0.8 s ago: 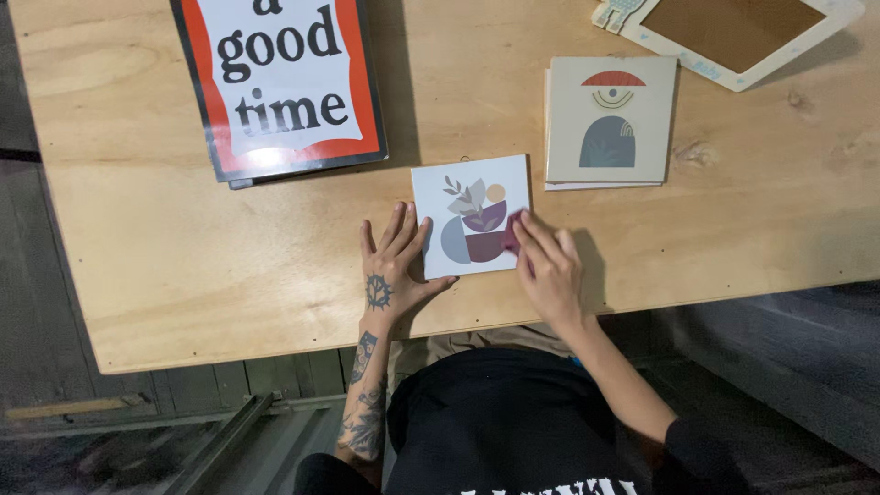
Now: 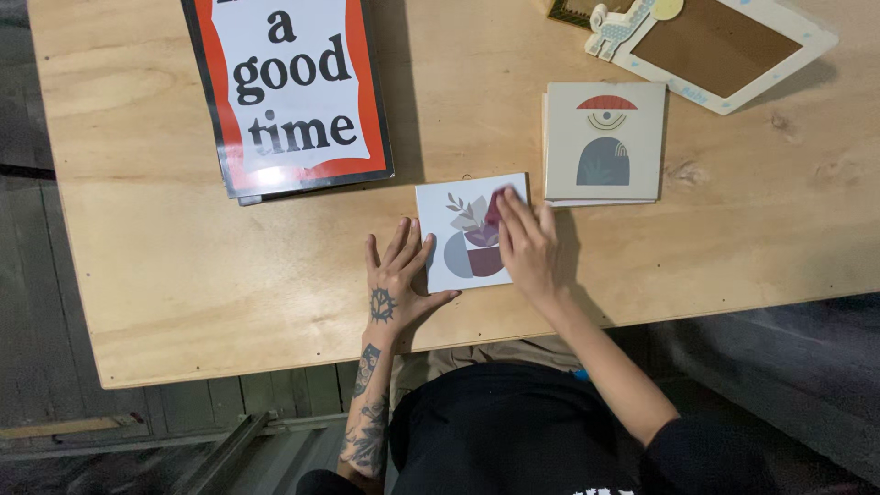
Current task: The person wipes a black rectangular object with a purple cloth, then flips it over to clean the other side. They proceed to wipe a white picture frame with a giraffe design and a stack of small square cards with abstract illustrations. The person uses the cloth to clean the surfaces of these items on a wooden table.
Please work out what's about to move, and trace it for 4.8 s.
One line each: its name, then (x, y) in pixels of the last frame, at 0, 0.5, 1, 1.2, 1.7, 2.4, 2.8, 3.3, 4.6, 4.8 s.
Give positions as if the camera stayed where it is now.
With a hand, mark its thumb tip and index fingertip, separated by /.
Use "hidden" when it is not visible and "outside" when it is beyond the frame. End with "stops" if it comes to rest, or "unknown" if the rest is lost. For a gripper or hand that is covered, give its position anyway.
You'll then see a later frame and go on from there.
purple cloth: (498, 208) (511, 192) (434, 202) (424, 208) (425, 204) (436, 260) (455, 220) (425, 227) (460, 196) (463, 197)
left hand: (457, 293)/(432, 238) (459, 295)/(433, 237) (456, 293)/(430, 237) (456, 294)/(407, 220) (457, 294)/(392, 219) (459, 287)/(391, 219) (458, 292)/(397, 216) (459, 290)/(404, 221) stops
right hand: (502, 225)/(502, 200) (517, 208)/(510, 187) (447, 213)/(433, 196) (443, 221)/(422, 206) (441, 208)/(418, 198) (440, 265)/(431, 260) (460, 233)/(444, 212) (439, 234)/(417, 221) (462, 217)/(454, 194) (467, 218)/(456, 194)

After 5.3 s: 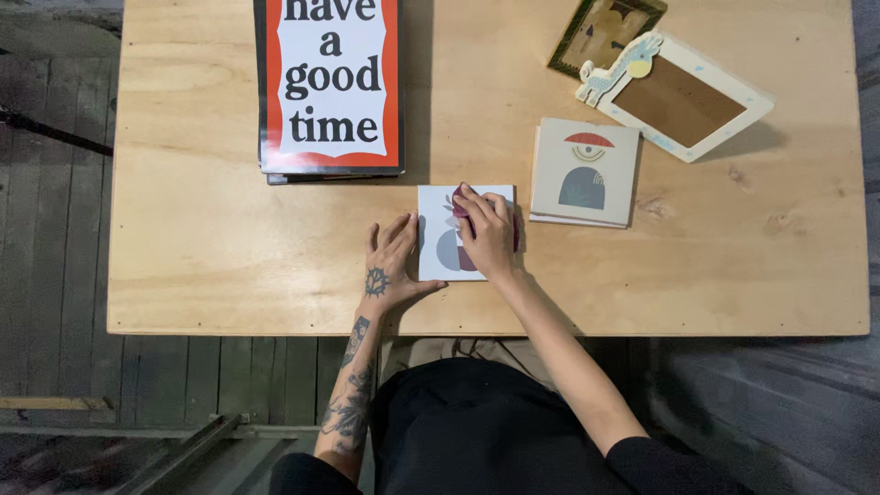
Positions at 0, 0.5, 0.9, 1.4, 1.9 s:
purple cloth: (461, 202) (461, 205) (433, 224) (482, 197) (439, 250)
right hand: (462, 221)/(458, 198) (469, 221)/(457, 199) (447, 240)/(427, 224) (493, 213)/(481, 189) (455, 262)/(431, 251)

